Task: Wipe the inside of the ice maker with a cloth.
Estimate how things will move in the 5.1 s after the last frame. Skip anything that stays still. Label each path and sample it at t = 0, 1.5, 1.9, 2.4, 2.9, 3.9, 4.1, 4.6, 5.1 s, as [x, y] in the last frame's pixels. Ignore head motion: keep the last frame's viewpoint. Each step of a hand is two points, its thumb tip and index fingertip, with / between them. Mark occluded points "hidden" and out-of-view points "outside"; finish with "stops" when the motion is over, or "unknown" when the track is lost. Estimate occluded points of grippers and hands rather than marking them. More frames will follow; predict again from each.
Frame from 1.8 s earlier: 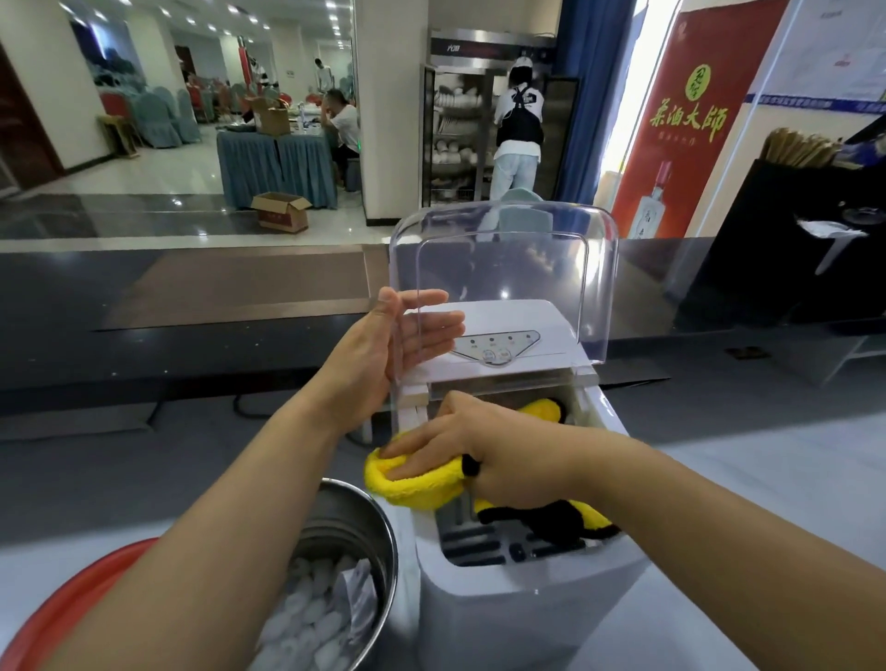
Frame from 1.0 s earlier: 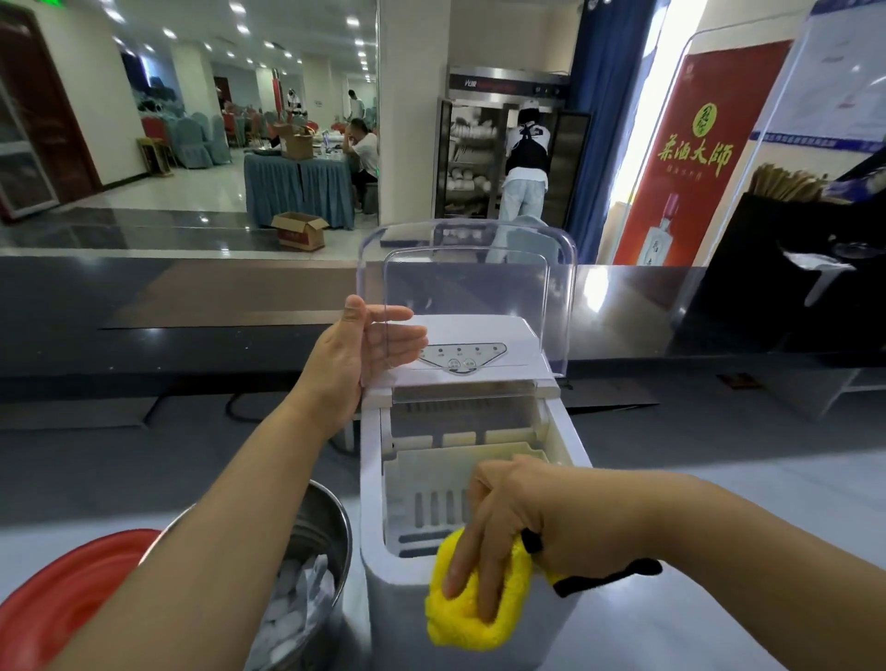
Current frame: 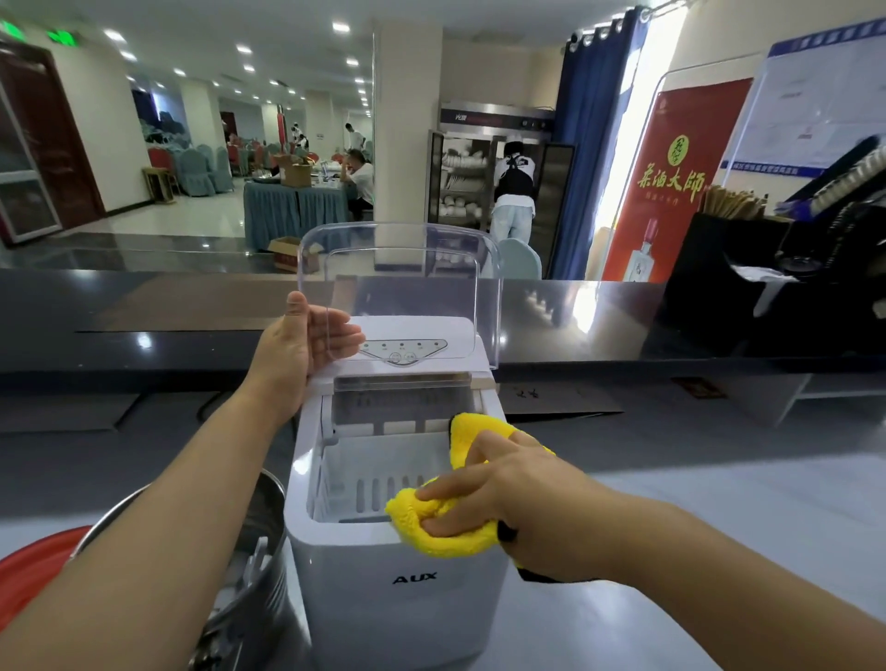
yellow and black cloth: [457, 509] [535, 469] [531, 394] [430, 453] [364, 459] [377, 493] [359, 472] [377, 473] [403, 480]
left hand: [297, 292]/[347, 322] [297, 295]/[345, 324] [291, 297]/[342, 321] [298, 308]/[332, 318] [301, 359]/[323, 341] [308, 396]/[295, 353] [294, 387]/[307, 400] [321, 440]/[322, 486] [329, 430]/[331, 475]
right hand: [501, 512]/[421, 525] [524, 452]/[478, 454] [456, 414]/[446, 416] [404, 411]/[378, 403] [360, 455]/[318, 424] [404, 472]/[360, 482] [370, 478]/[337, 470] [395, 489]/[392, 468] [419, 467]/[423, 469]

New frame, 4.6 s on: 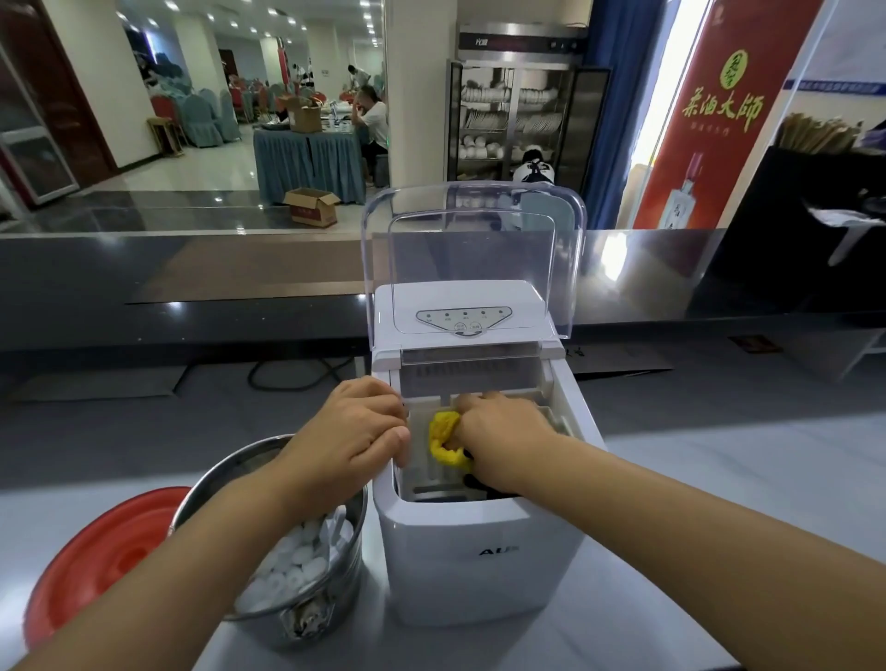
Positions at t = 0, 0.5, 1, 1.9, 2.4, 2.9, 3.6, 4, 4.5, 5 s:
yellow and black cloth: [448, 445] [481, 456] [451, 476] [458, 473] [467, 489] [488, 480] [507, 372] [439, 415] [484, 432] [499, 434]
left hand: [404, 421]/[405, 464] [411, 411]/[412, 453] [401, 412]/[428, 400] [401, 414]/[422, 427] [397, 419]/[418, 437] [399, 414]/[424, 428] [437, 379]/[446, 348] [446, 361]/[456, 306] [448, 441]/[451, 401] [494, 434]/[483, 421]
right hand: [469, 462]/[462, 440] [495, 441]/[502, 446] [443, 487]/[437, 485] [455, 457]/[445, 469] [468, 489]/[429, 508] [502, 468]/[449, 498] [505, 351]/[481, 307] [505, 340]/[483, 340] [538, 405]/[557, 390] [549, 412]/[561, 389]

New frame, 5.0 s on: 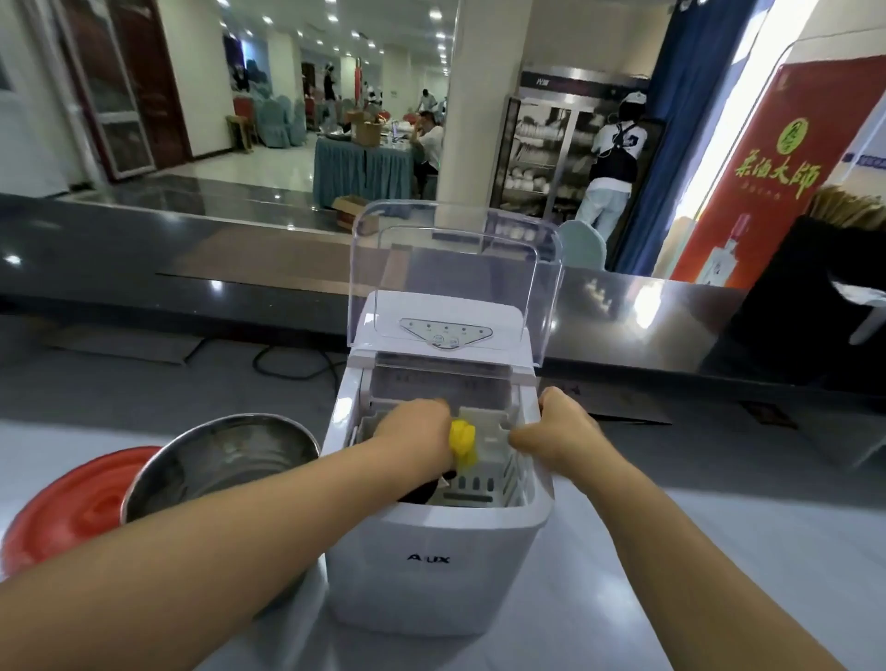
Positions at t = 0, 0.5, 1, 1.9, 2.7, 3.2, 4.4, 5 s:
yellow and black cloth: [454, 448] [487, 477] [495, 487] [471, 496] [445, 447] [510, 457] [430, 420] [410, 459]
left hand: [449, 447]/[443, 433] [503, 485]/[500, 480] [495, 502]/[509, 509] [433, 501]/[463, 520] [447, 420]/[452, 421] [491, 459]/[516, 417] [389, 478]/[345, 491] [379, 466]/[346, 500]
right hand: [507, 435]/[524, 416] [504, 432]/[523, 414] [503, 437]/[524, 406] [506, 437]/[527, 413] [500, 412]/[523, 413] [537, 397]/[539, 428] [437, 419]/[434, 387] [388, 426]/[386, 384]

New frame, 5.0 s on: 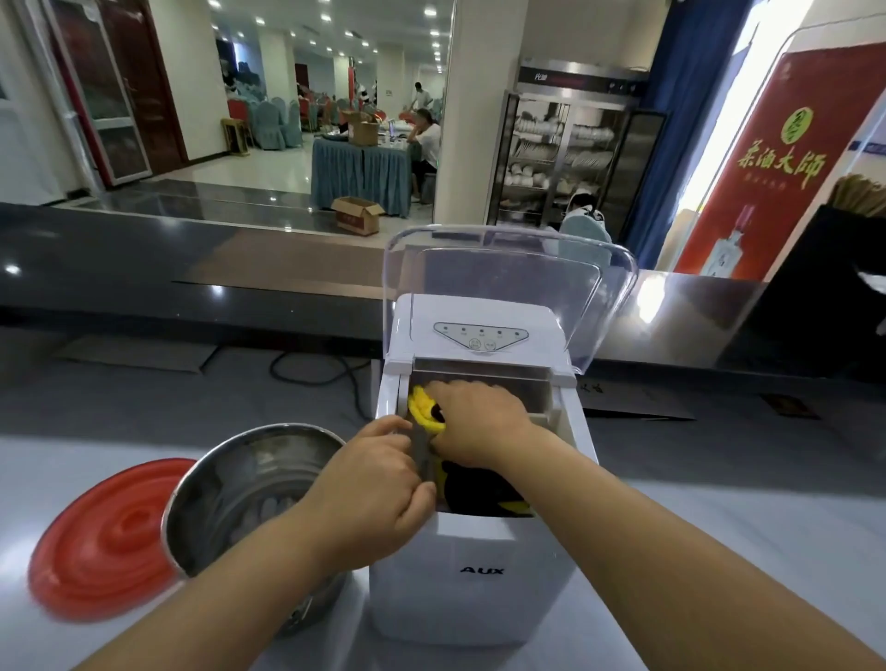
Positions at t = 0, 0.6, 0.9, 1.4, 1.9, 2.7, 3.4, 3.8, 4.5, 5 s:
yellow and black cloth: [454, 468] [443, 462] [468, 470] [492, 476] [505, 421] [487, 469] [489, 464] [425, 449] [440, 495] [556, 434]
left hand: [430, 477]/[397, 513] [405, 403]/[424, 360] [402, 398]/[427, 347] [398, 393]/[425, 345] [394, 394]/[427, 352] [398, 388]/[427, 342] [398, 389]/[429, 351] [400, 391]/[419, 344] stops
right hand: [431, 434]/[424, 390] [428, 424]/[423, 383] [452, 421]/[453, 394] [488, 424]/[491, 420] [420, 414]/[408, 382] [485, 444]/[490, 399] [497, 420]/[472, 388] [422, 434]/[414, 379] [464, 491]/[443, 500] [593, 404]/[564, 382]

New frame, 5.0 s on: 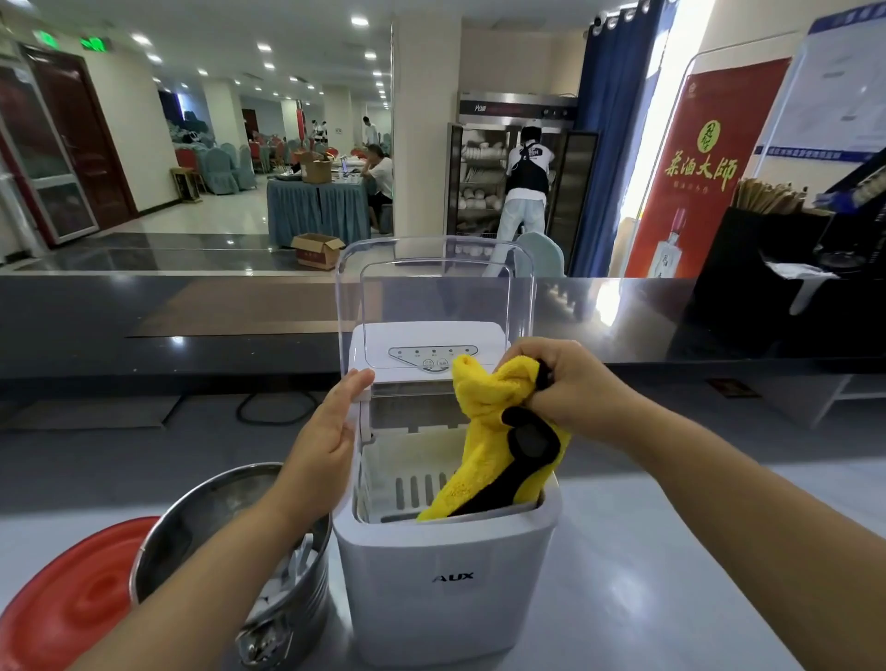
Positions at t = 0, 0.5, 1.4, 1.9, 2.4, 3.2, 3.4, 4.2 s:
yellow and black cloth: [501, 436] [513, 460] [396, 509] [378, 441] [405, 408] [635, 487] [752, 542] [757, 543]
left hand: [353, 415]/[372, 371] [347, 425]/[370, 376] [332, 408]/[369, 371] [315, 364]/[338, 364] [399, 360]/[404, 351] [729, 265]/[735, 301] [794, 314]/[790, 346] [784, 426]/[785, 434]
right hand: [531, 405]/[502, 388] [541, 422]/[518, 421] [420, 501]/[415, 494] [383, 409]/[382, 407] [442, 339]/[450, 324] [706, 353]/[684, 375] [817, 363]/[817, 333] [885, 372]/[853, 369]

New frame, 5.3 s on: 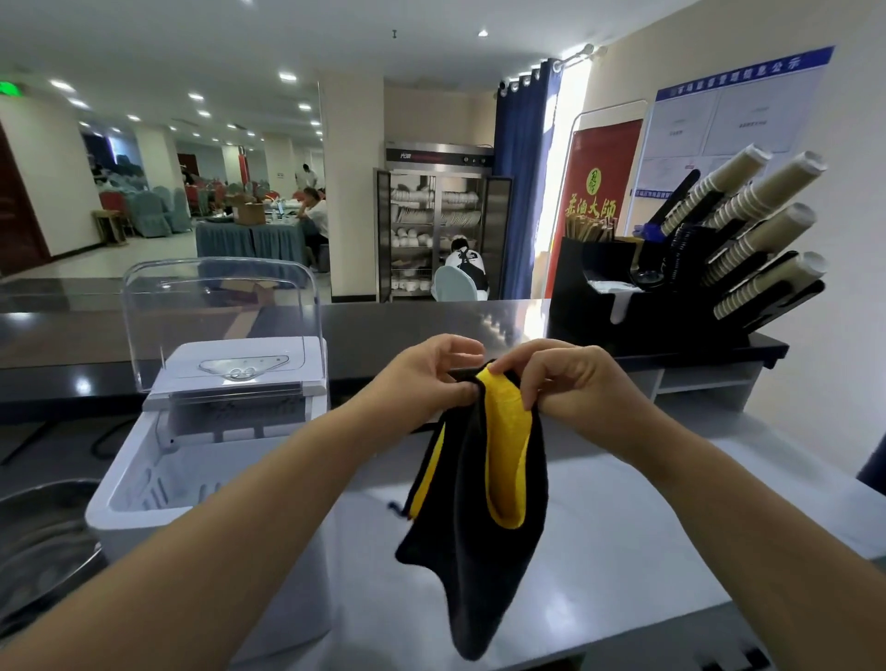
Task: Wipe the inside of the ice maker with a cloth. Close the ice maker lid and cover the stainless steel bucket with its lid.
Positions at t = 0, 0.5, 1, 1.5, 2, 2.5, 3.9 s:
yellow and black cloth: [482, 491] [460, 460] [446, 458] [455, 466] [453, 434] [467, 558] [459, 607]
left hand: [482, 391]/[487, 356] [472, 378]/[476, 369] [417, 351]/[422, 350] [404, 376]/[386, 392] [406, 369]/[392, 391] [416, 592]/[415, 566] [424, 508]/[424, 491]
right hand: [526, 405]/[524, 409] [506, 410]/[489, 423] [523, 410]/[527, 409] [527, 385]/[523, 375] [517, 366]/[506, 366] [539, 521]/[531, 526] [490, 507]/[475, 501]

